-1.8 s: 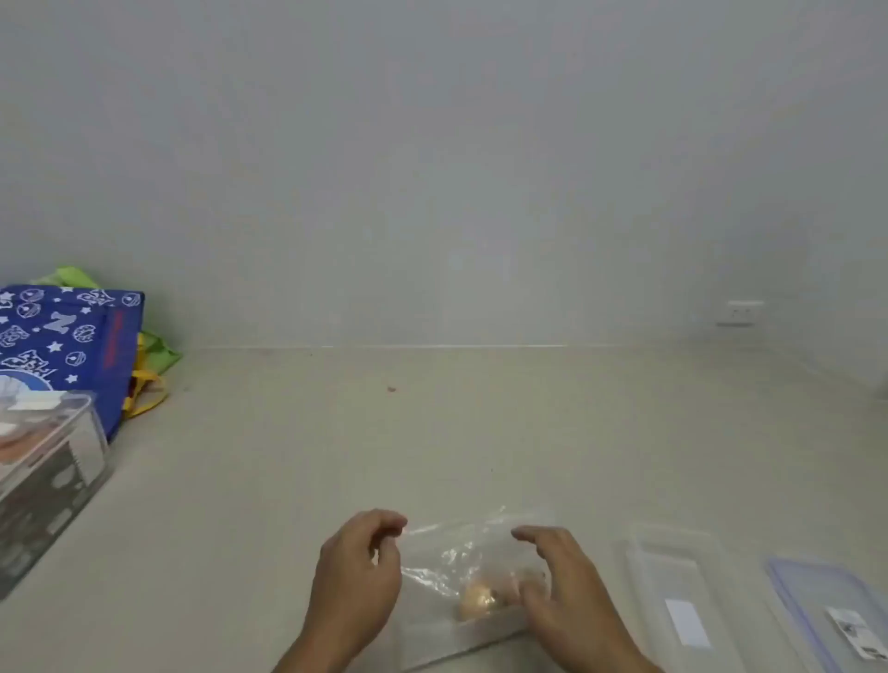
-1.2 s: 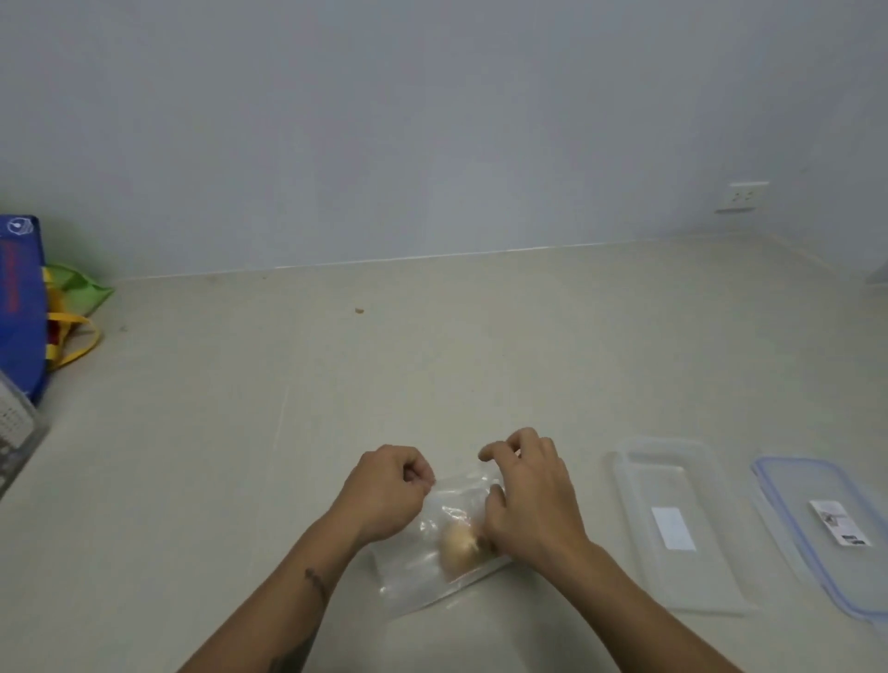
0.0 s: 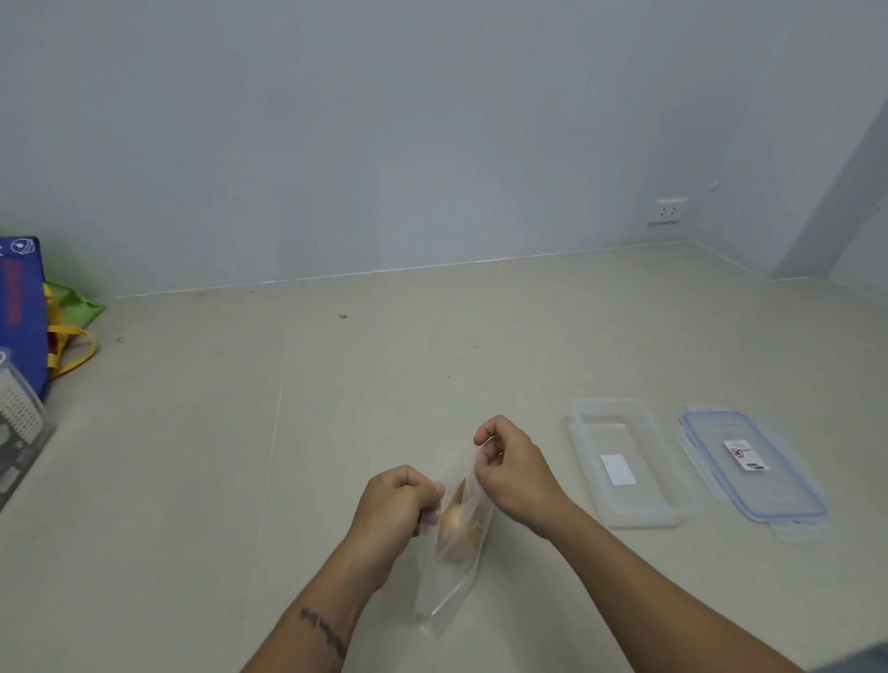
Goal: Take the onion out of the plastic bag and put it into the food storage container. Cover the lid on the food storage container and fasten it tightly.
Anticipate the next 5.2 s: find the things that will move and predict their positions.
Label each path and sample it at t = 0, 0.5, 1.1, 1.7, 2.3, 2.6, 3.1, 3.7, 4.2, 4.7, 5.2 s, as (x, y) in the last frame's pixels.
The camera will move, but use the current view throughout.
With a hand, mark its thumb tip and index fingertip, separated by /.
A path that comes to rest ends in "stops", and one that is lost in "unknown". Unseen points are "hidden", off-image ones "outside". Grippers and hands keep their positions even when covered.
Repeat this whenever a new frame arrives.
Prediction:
clear plastic bag: (455, 544) (487, 533) (484, 544) (491, 537) (517, 521) (502, 535) (493, 528) (380, 505) (359, 511) stops
yellow onion: (458, 531) (486, 522) (479, 521) (530, 468) (606, 429) (598, 439) stops
yellow onion: (468, 508) (487, 479) (483, 474) (500, 478) (537, 463) (518, 471) (509, 467) (614, 480) stops
blue-rimmed container lid: (749, 463) (749, 463) (749, 463) (749, 463) (749, 463) (749, 463) (749, 463) (749, 463) (749, 463) (738, 464) (733, 470)
left hand: (439, 492)/(433, 502) (416, 493)/(454, 481) (430, 492)/(451, 452) (462, 479)/(486, 449) (508, 467)/(523, 440) (497, 460)/(512, 447) (481, 458)/(502, 445) (357, 448)/(365, 431) (568, 434)/(587, 425) (751, 461)/(742, 431) (756, 471)/(722, 439)
right hand: (490, 462)/(475, 449) (560, 459)/(525, 460) (495, 514)/(490, 503) (542, 504)/(522, 445) (621, 434)/(603, 399) (533, 463)/(505, 451) (528, 472)/(507, 448) (628, 470)/(613, 442) (701, 461)/(694, 426) (802, 480)/(785, 437) (795, 484)/(781, 448)

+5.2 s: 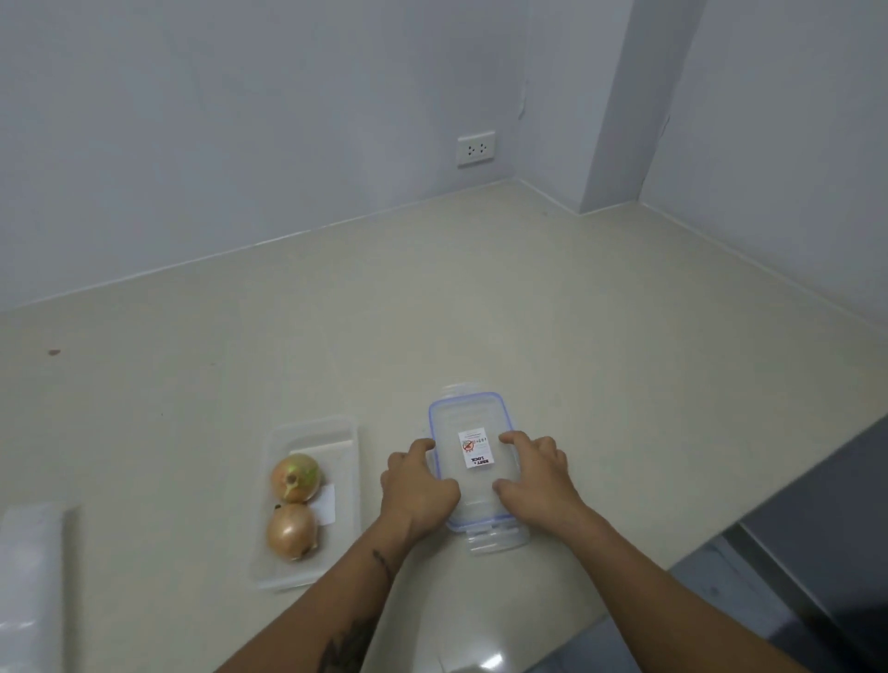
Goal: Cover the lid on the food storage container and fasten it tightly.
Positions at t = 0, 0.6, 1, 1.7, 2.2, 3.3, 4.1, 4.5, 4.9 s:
yellow onion: (296, 479) (296, 479) (296, 479) (296, 479) (296, 479) (296, 479) (296, 479) (294, 481) (342, 494)
clear plastic food container: (309, 502) (309, 502) (309, 502) (309, 502) (309, 502) (309, 502) (309, 502) (309, 520) (308, 531)
blue-rimmed container lid: (476, 459) (354, 453) (317, 488) (319, 485) (323, 490) (326, 482) (321, 486) (321, 494) (326, 506)
left hand: (447, 483)/(434, 443) (302, 476)/(290, 444) (255, 518)/(240, 481) (258, 515)/(246, 482) (260, 500)/(261, 482) (264, 501)/(252, 470) (262, 546)/(263, 499) (263, 544)/(256, 499) (222, 525)/(245, 502)
right hand: (498, 483)/(502, 436) (369, 480)/(378, 427) (314, 524)/(336, 462) (313, 520)/(335, 459) (314, 495)/(342, 447) (334, 486)/(347, 437) (339, 536)/(343, 479) (352, 498)/(361, 446) (348, 494)/(371, 443)

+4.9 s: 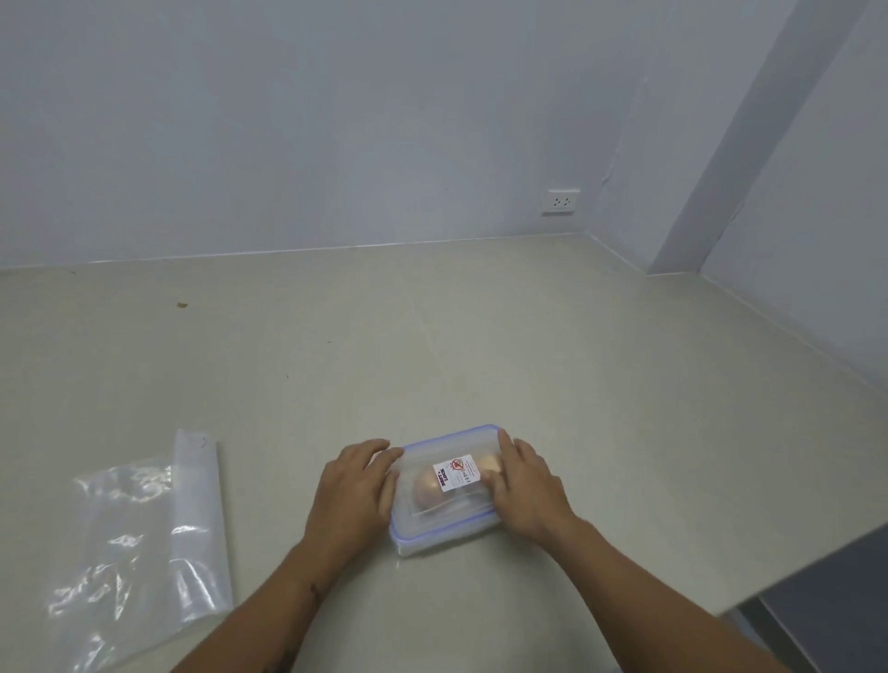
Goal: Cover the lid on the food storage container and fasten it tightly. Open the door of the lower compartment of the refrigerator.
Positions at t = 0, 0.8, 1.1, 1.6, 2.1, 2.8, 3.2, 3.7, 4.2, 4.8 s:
yellow onion: (483, 469) (453, 506) (453, 506) (453, 506) (453, 506) (453, 506) (453, 506) hidden hidden hidden
yellow onion: (433, 487) (415, 484) (415, 484) (415, 484) (415, 484) (415, 484) (415, 484) hidden hidden hidden
blue-rimmed container lid: (450, 482) (457, 475) (457, 473) (459, 476) (433, 494) (415, 483) stops
left hand: (390, 472)/(397, 460) (404, 496)/(382, 455) (424, 488)/(396, 446) (424, 489)/(392, 451) (392, 516)/(377, 473) (420, 520)/(446, 496) outside outside outside unknown
right hand: (488, 470)/(503, 431) (483, 473)/(515, 481) (498, 484)/(517, 484) (503, 485)/(513, 476) (455, 534)/(483, 479) (618, 614)/(650, 536) unknown

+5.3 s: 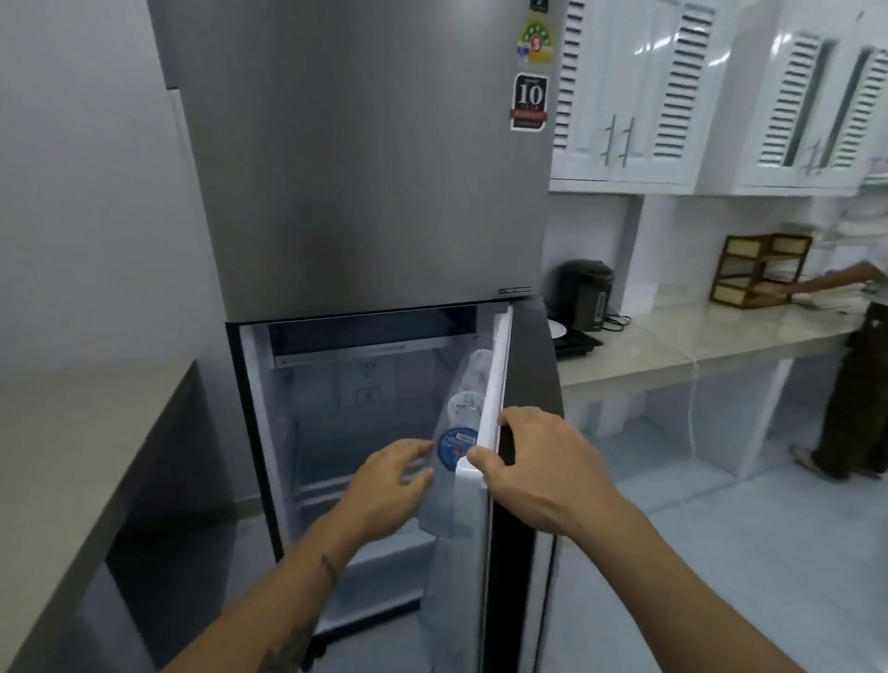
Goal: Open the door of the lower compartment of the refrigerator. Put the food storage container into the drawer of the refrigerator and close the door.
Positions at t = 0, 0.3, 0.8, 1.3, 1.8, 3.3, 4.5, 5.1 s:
yellow onion: hidden hidden hidden hidden hidden outside (236, 492) (375, 443)
yellow onion: hidden hidden hidden hidden hidden outside (204, 503) hidden
clear plastic food container: outside outside outside outside outside outside (235, 488) (371, 445)
blue-rimmed container lid: outside outside outside outside outside outside (234, 481) (370, 438)
steel lower refrigerator door: (506, 506) (633, 534) (657, 497) (684, 487) (438, 371) stops
left hand: (430, 470)/(432, 442) (587, 517)/(592, 478) (715, 478)/(741, 465) (650, 432)/(669, 428) (414, 484)/(421, 476) outside (185, 483)/(165, 462) (349, 437)/(345, 427)
right hand: (471, 448)/(496, 438) (675, 492)/(684, 440) (812, 439)/(821, 393) (772, 416)/(771, 386) (483, 458)/(472, 437) outside (257, 462)/(269, 437) (385, 430)/(389, 419)

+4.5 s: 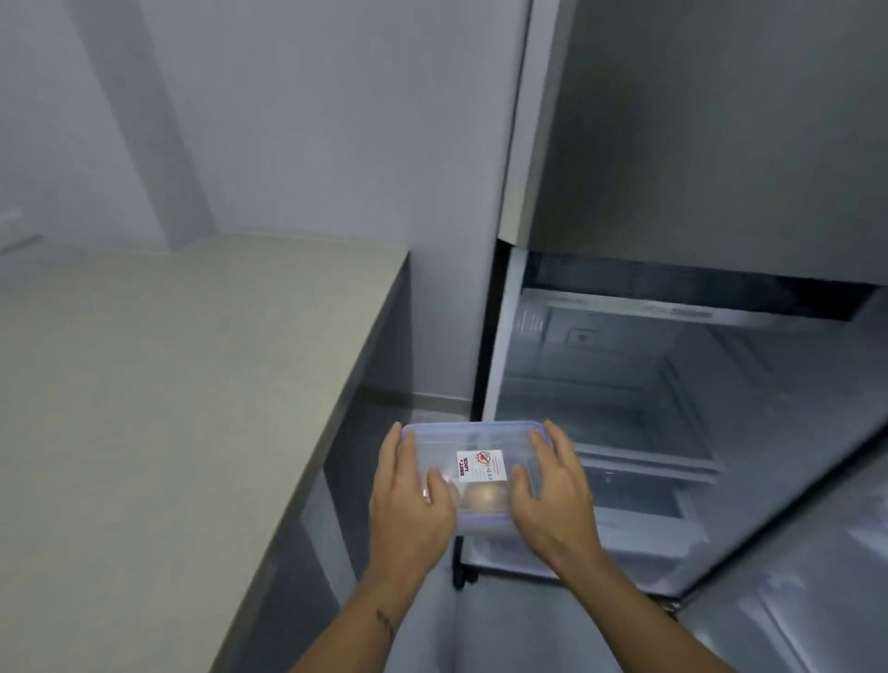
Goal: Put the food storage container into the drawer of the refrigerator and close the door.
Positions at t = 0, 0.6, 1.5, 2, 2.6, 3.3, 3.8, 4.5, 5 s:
yellow onion: (484, 495) (622, 430) hidden hidden hidden hidden hidden hidden hidden
clear plastic food container: (477, 479) (614, 425) (573, 416) (566, 389) stops
blue-rimmed container lid: (477, 469) (618, 416) (575, 407) (568, 382) stops
steel lower refrigerator door: (805, 597) (805, 597) (805, 597) (805, 597) (805, 597) (805, 597) (805, 597) outside outside
left hand: (431, 468)/(410, 426) (591, 416)/(586, 397) (558, 420)/(565, 413) (551, 397)/(557, 381) (595, 378)/(604, 367) (744, 418)/(756, 404) outside unknown
right hand: (518, 466)/(533, 427) (641, 421)/(645, 404) (583, 432)/(585, 413) (576, 404)/(577, 384) (640, 412)/(640, 384) (850, 438)/(856, 389) outside unknown

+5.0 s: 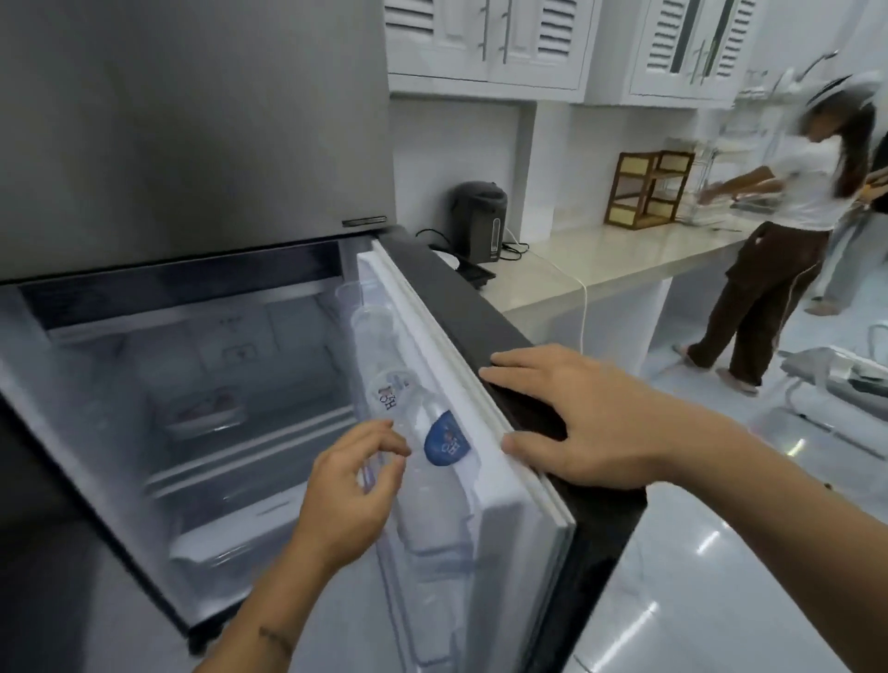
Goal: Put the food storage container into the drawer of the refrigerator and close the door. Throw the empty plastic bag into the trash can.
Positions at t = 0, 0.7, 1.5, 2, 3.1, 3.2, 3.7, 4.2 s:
steel lower refrigerator door: (465, 486) (304, 444) (275, 408) (265, 397) hidden hidden hidden hidden
left hand: (399, 458)/(409, 460) outside outside outside unknown
right hand: (494, 437)/(474, 356) (40, 440)/(32, 398) (17, 405)/outside (55, 362)/outside outside unknown

